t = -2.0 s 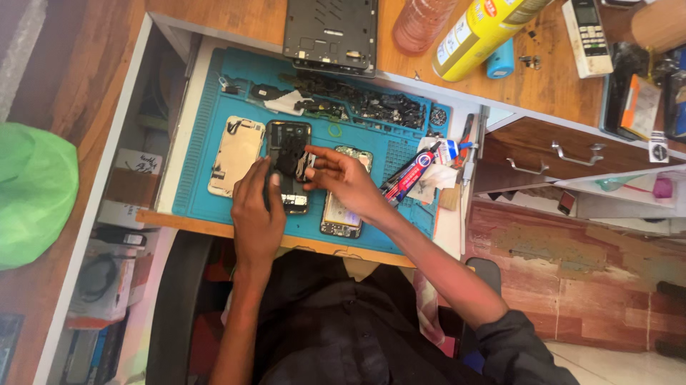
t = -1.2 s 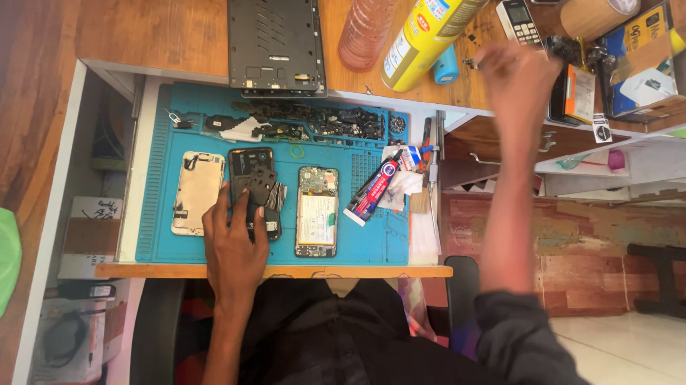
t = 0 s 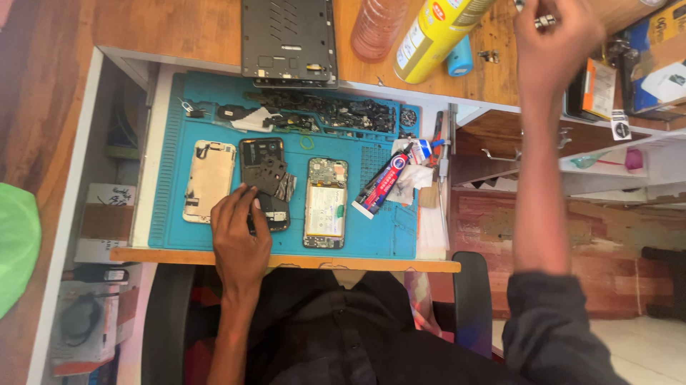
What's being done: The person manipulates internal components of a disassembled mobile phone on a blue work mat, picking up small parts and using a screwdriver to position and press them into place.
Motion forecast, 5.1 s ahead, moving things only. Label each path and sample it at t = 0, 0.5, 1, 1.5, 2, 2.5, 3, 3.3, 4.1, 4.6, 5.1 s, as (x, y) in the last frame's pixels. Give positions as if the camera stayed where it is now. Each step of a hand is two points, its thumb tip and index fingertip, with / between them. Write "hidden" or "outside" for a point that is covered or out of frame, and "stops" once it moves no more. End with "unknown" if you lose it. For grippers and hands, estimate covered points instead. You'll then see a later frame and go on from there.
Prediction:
small black camera module: (485, 56) (485, 56) (485, 56) (483, 53) (497, 47) (400, 135) (296, 229) (285, 232) (286, 228) (310, 221) (296, 225)
small camera module with gold connector: (494, 58) (494, 58) (494, 58) (494, 58) (494, 58) (494, 58) (494, 58) (487, 59) (500, 47) (360, 180) (302, 224)
left hand: (257, 204)/(253, 188) (287, 207)/(291, 192) (248, 199)/(247, 188) (244, 198)/(240, 185) (250, 197)/(248, 187) (301, 182)/(337, 175) (289, 189)/(328, 183) (277, 194)/(316, 186) (278, 190)/(316, 184) (299, 182)/(338, 170) (285, 186)/(324, 173)
right hand: (537, 11)/(536, 5) (302, 199)/(296, 197) (496, 60)/(495, 34) (487, 54)/(484, 48) (503, 46)/(500, 34) (354, 199)/(348, 187) (491, 82)/(492, 69) (489, 61)/(486, 45) (496, 46)/(497, 41) (373, 182)/(363, 175) (358, 188)/(351, 176)

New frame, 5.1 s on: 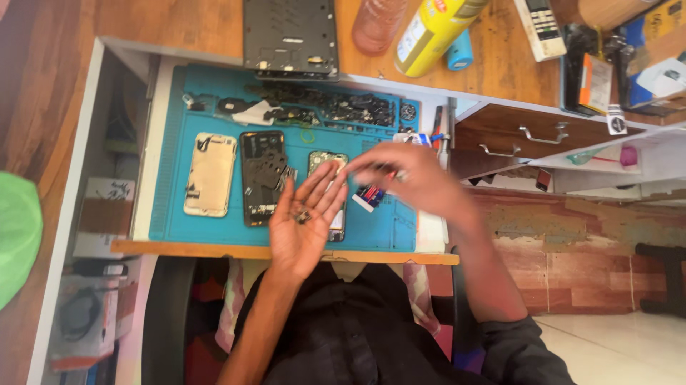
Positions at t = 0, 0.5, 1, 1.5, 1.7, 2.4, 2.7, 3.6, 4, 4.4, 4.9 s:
silver precision screwdriver: (445, 150) (445, 150) (445, 150) (445, 150) (447, 149) (553, 49) (557, 39) (551, 21) (541, 14) stops
small black camera module: (298, 218) (273, 218) (270, 217) (269, 216) (268, 217) (266, 219) (268, 220) (271, 220) stops
small camera module with gold connector: (304, 216) (279, 217) (276, 215) (276, 216) (275, 216) (272, 218) (273, 218) (278, 216) stops
left hand: (286, 179)/(326, 166) (263, 181)/(300, 170) (257, 181)/(292, 165) (254, 184)/(285, 170) (251, 184)/(285, 170) (248, 186)/(281, 170) (250, 186)/(284, 170) stops
right hand: (361, 181)/(353, 169) (531, 38)/(523, 15) (528, 36)/(513, 14) (453, 146)/(454, 143) (443, 155)/(453, 152) (542, 51)/(550, 40) (551, 39)/(562, 30) (540, 23)/(552, 14) (535, 15)/(544, 8) (535, 10)/(545, 3) (539, 11)/(546, 4)

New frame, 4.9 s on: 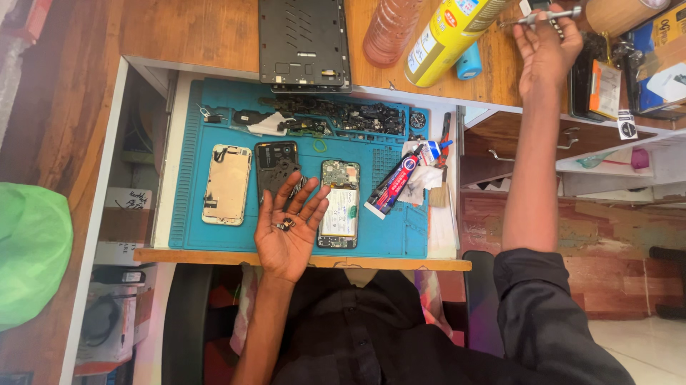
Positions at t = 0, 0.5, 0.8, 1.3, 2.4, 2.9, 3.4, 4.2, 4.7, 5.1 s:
silver precision screwdriver: (544, 16) (538, 20) (537, 24) (402, 133) (326, 167) (319, 201) (315, 210) (437, 187) (437, 202) (446, 213)
small black camera module: (282, 226) (281, 226) (281, 226) (231, 237) (246, 218) (264, 216) (271, 217) (274, 225) (280, 237) (281, 242)
small camera module with gold connector: (288, 222) (287, 221) (288, 222) (235, 231) (249, 212) (270, 209) (277, 211) (284, 214) (290, 228) (289, 234)
left hand: (263, 193)/(296, 176) (265, 193)/(296, 176) (265, 193)/(297, 177) (203, 210)/(225, 182) (218, 189)/(248, 159) (232, 182)/(274, 151) (250, 176)/(299, 158) (269, 190)/(300, 175) (279, 205)/(309, 196) (281, 211)/(310, 199)
right hand: (542, 15)/(549, 8) (535, 15)/(543, 14) (536, 21)/(538, 18) (407, 134)/(400, 122) (323, 167)/(324, 161) (296, 216)/(300, 198) (291, 216)/(294, 201) (429, 193)/(441, 179) (433, 215)/(442, 198) (438, 218)/(451, 208)

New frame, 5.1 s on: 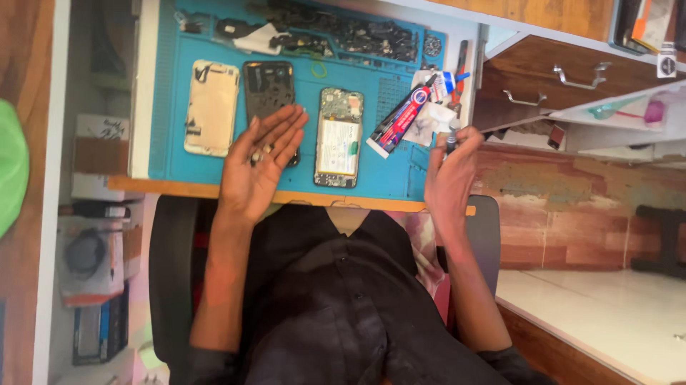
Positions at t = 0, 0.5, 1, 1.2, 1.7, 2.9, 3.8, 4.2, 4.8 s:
silver precision screwdriver: (451, 139) (377, 175) (396, 171) (399, 169) (397, 164) (343, 147) (349, 139) (345, 172) (372, 177)
small black camera module: (255, 157) (254, 170) (256, 176) (254, 167) (254, 170) (250, 152) (252, 184) (266, 183) (271, 179)
small camera module with gold connector: (266, 149) (264, 163) (268, 168) (266, 159) (266, 165) (264, 144) (266, 175) (277, 174) (285, 170)
white drawer with wooden front: (292, 198) (292, 198) (292, 198) (292, 198) (292, 198) (292, 198) (292, 198) (306, 221) (296, 230)
left hand: (254, 117)/(292, 109) (261, 133)/(292, 129) (258, 138)/(294, 131) (254, 127)/(291, 119) (263, 133)/(296, 134) (250, 108)/(291, 100) (250, 141)/(294, 129) (264, 144)/(302, 134) (268, 137)/(306, 128)
right hand: (442, 145)/(457, 133) (382, 186)/(380, 164) (402, 180)/(403, 168) (406, 178)/(406, 165) (405, 173)/(406, 163) (350, 159)/(350, 145) (357, 155)/(361, 146) (353, 186)/(357, 177) (373, 185)/(381, 173)

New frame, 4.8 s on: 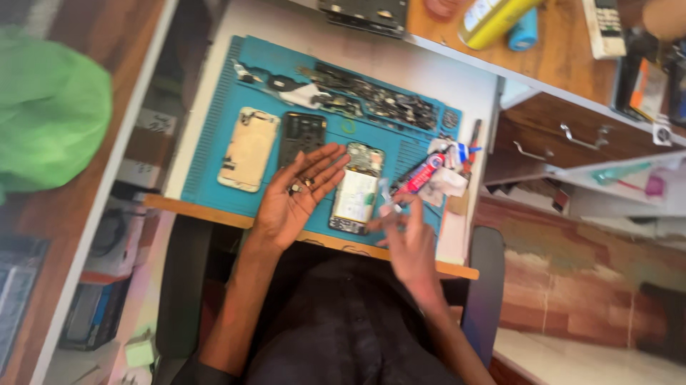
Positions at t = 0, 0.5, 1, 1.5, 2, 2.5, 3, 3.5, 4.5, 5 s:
silver precision screwdriver: (387, 201) (484, 157) hidden hidden hidden hidden hidden hidden hidden hidden
small black camera module: (294, 189) (316, 191) (321, 204) (326, 205) hidden hidden hidden hidden hidden hidden
small camera module with gold connector: (308, 183) (333, 185) (342, 188) hidden hidden hidden hidden hidden hidden hidden
tiny metallic phone component: hidden hidden (330, 200) (336, 206) (390, 164) (356, 164) (360, 164) (356, 160) (356, 158) (352, 153)
left hand: (298, 150)/(333, 146) (316, 151)/(356, 147) (304, 159)/(350, 136) (309, 162)/(356, 143) (290, 164)/(321, 166) (280, 159)/(311, 164) (279, 157)/(309, 161) stops
right hand: (388, 209)/(396, 199) (479, 157)/(489, 161) (477, 160)/(484, 156) (338, 209)/(338, 195) (391, 163)/(390, 153) (358, 164)/(363, 152) (363, 171)/(362, 157) (359, 161)/(362, 151) (361, 161)/(359, 152) (352, 156)/(356, 147)

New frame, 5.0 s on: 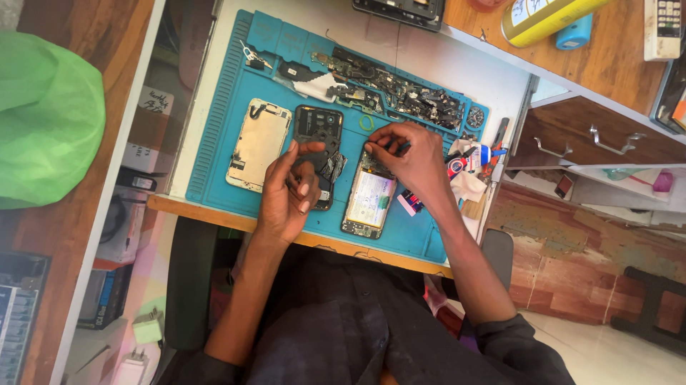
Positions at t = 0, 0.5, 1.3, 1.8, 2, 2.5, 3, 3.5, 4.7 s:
small black camera module: hidden hidden hidden (323, 195) (327, 197) (333, 198) (411, 153) (386, 148) (385, 148)
left hand: (289, 144)/(321, 149) (291, 146)/(322, 151) (281, 142)/(319, 138) (303, 147)/(352, 118) (308, 148)/(359, 118) (308, 145)/(365, 118) (303, 161)/(324, 136) (316, 167)/(327, 130) (319, 163)/(333, 131)
right hand: (368, 148)/(372, 138) (369, 147)/(370, 138) (366, 150)/(369, 138) (355, 196)/(356, 178) (350, 194)/(351, 172) (336, 206)/(338, 187) (421, 151)/(413, 140) (388, 147)/(386, 139) (386, 146)/(385, 138)

